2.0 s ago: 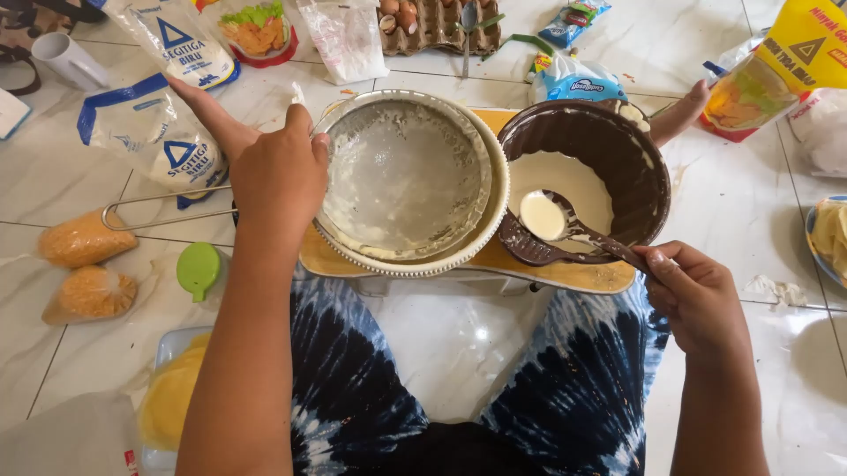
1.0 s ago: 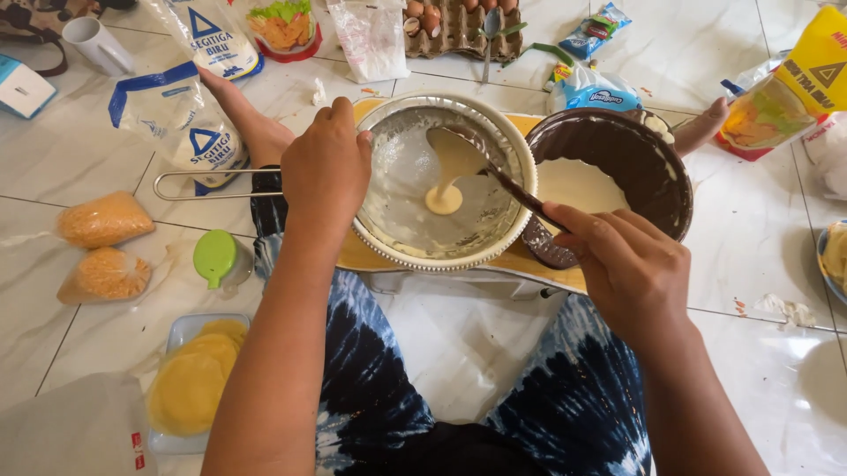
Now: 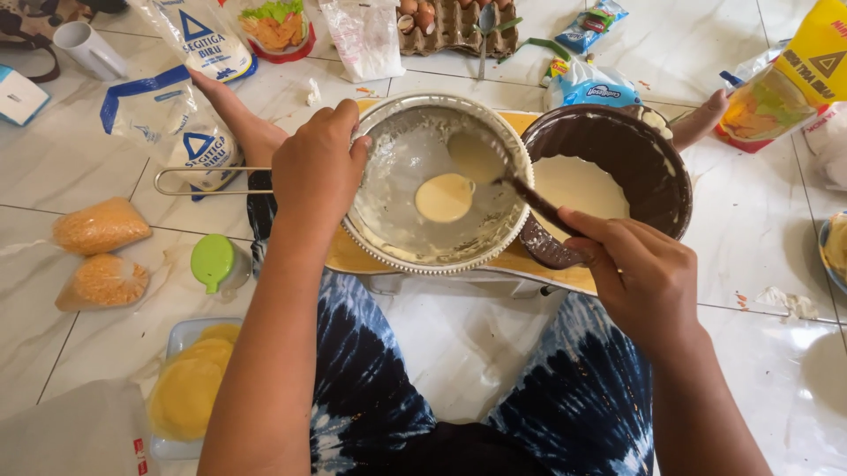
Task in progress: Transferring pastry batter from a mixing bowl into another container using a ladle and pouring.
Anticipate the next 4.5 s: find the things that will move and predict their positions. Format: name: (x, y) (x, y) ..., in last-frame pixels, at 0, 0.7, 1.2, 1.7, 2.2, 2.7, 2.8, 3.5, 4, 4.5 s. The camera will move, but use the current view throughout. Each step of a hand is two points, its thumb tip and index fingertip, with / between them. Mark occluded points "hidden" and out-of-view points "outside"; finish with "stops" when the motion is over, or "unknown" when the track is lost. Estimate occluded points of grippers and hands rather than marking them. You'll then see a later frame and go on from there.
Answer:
dark brown ladle: (513, 184) (531, 191) (616, 197) (601, 225) (631, 170) (498, 175) (504, 172) (465, 204) (462, 202) (481, 187)
right hand: (573, 236)/(568, 214) (603, 230)/(585, 209) (634, 211)/(640, 203) (670, 240)/(657, 241) (708, 207)/(693, 197) (551, 221)/(547, 207) (539, 206)/(541, 185) (503, 225)/(500, 211) (499, 230)/(502, 227) (523, 226)/(527, 217)

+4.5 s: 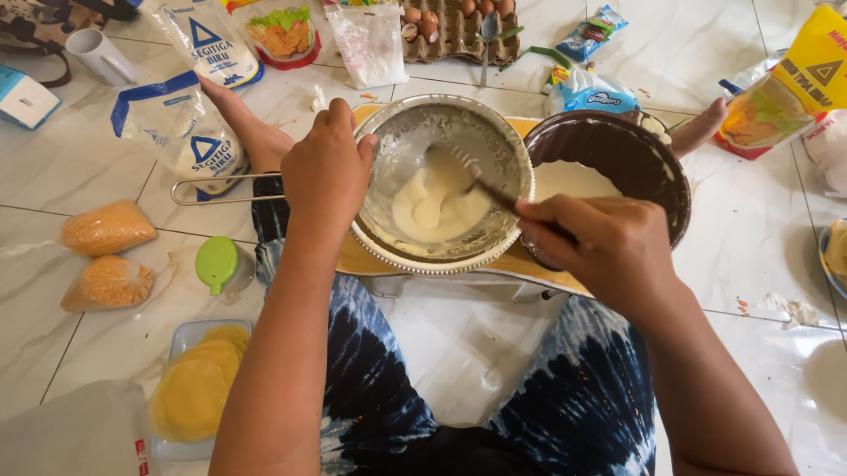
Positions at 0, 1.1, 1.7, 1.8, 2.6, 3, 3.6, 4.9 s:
dark brown ladle: (484, 188) (462, 209) (493, 182) (488, 191) (477, 216) (458, 219) (455, 216) (491, 192)
right hand: (526, 226)/(530, 218) (509, 239)/(506, 228) (527, 219)/(527, 215) (513, 231)/(517, 220) (526, 249)/(527, 236) (505, 249)/(505, 237) (503, 249)/(504, 239) (531, 227)/(530, 226)

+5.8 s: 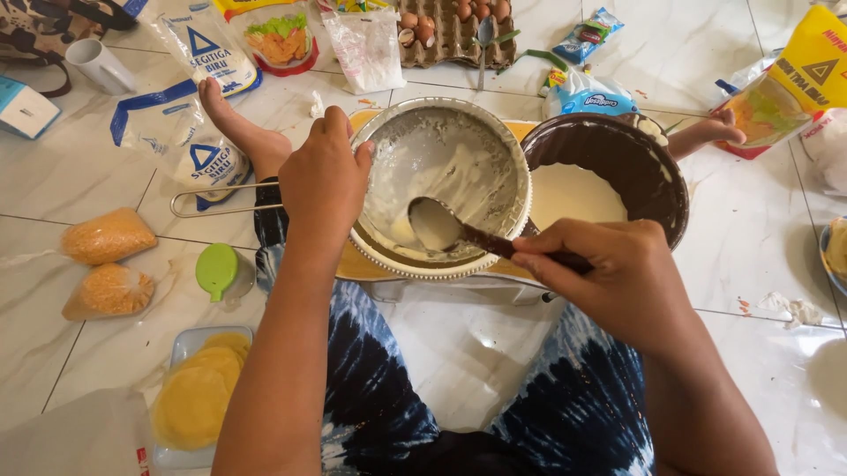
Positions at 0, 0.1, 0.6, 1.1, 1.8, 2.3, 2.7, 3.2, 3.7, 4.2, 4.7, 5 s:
dark brown ladle: (474, 237) (497, 185) (464, 217) (474, 203) (526, 175) (624, 195) (579, 231) (608, 231) (503, 189) (496, 191) (499, 207) (494, 199)
right hand: (521, 259)/(523, 252) (532, 210)/(542, 218) (509, 235)/(512, 231) (515, 230)/(521, 229) (583, 212)/(591, 204) (635, 209)/(643, 202) (623, 235)/(626, 240) (684, 261)/(671, 263) (545, 267)/(546, 235) (547, 260)/(534, 238) (536, 271)/(534, 257) (532, 246)/(530, 244)

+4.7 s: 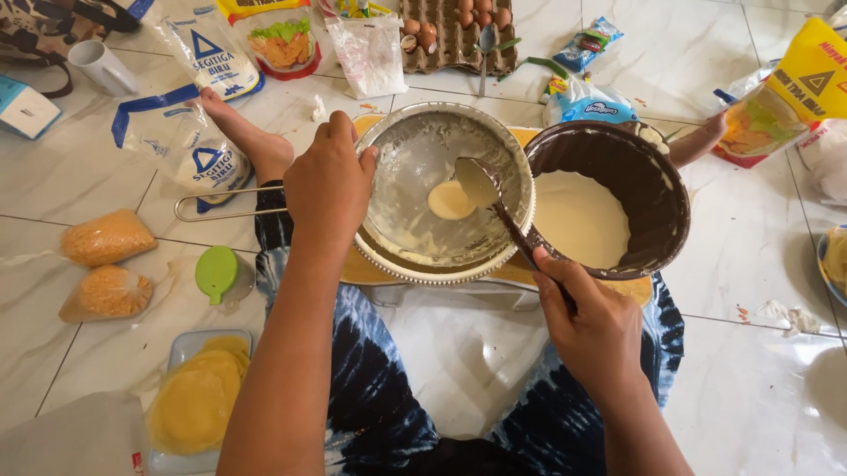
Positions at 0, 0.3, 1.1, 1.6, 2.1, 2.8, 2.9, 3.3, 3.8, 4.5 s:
dark brown ladle: (503, 213) (498, 205) (483, 210) (501, 172) (508, 167) (461, 220) (489, 184) (463, 221) (475, 222) (498, 187)
right hand: (539, 277)/(537, 263) (535, 252)/(533, 250) (531, 242)/(536, 238) (539, 207)/(536, 201) (544, 208)/(539, 203) (503, 247)/(502, 237) (527, 217)/(526, 206) (506, 248)/(504, 237) (523, 254)/(517, 244) (541, 230)/(532, 215)

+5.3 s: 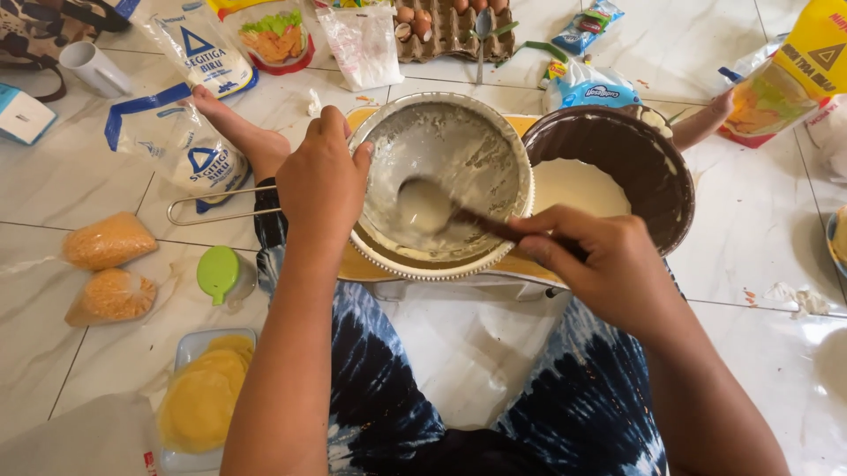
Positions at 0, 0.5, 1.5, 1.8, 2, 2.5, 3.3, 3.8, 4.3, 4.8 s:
dark brown ladle: (467, 217) (464, 207) (510, 160) (479, 172) (469, 187) (459, 218) (609, 180) (601, 238) (615, 203) (516, 162)
right hand: (524, 247)/(520, 230) (513, 234)/(509, 221) (547, 196)/(538, 184) (531, 210)/(518, 199) (521, 226)/(512, 211) (509, 245)/(502, 235) (630, 192)/(638, 190) (665, 264)/(662, 271) (684, 252)/(673, 240) (582, 230)/(573, 218)

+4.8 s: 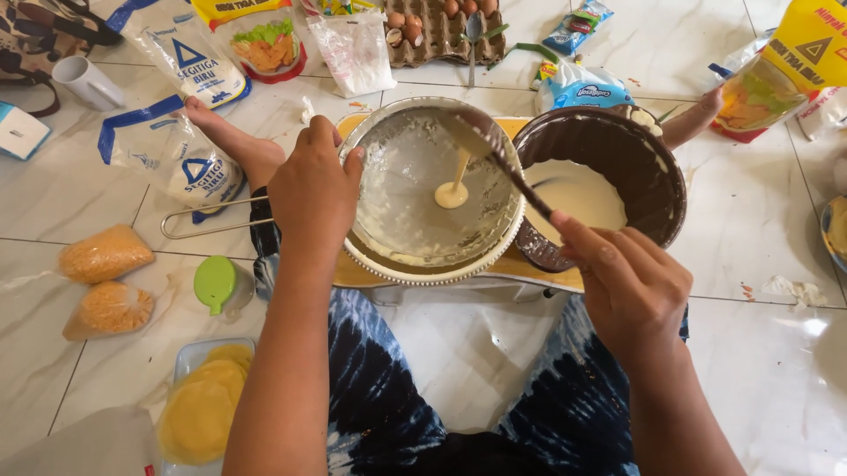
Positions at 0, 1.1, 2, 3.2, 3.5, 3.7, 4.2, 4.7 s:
dark brown ladle: (504, 164) (604, 199) (583, 232) (492, 190) (511, 184) (500, 191) (539, 184) (624, 192)
right hand: (572, 230)/(562, 218) (668, 236)/(651, 220) (644, 251)/(637, 248) (556, 252)/(537, 232) (564, 250)/(550, 223) (559, 252)/(545, 234) (614, 244)/(592, 211) (644, 203)/(650, 199)

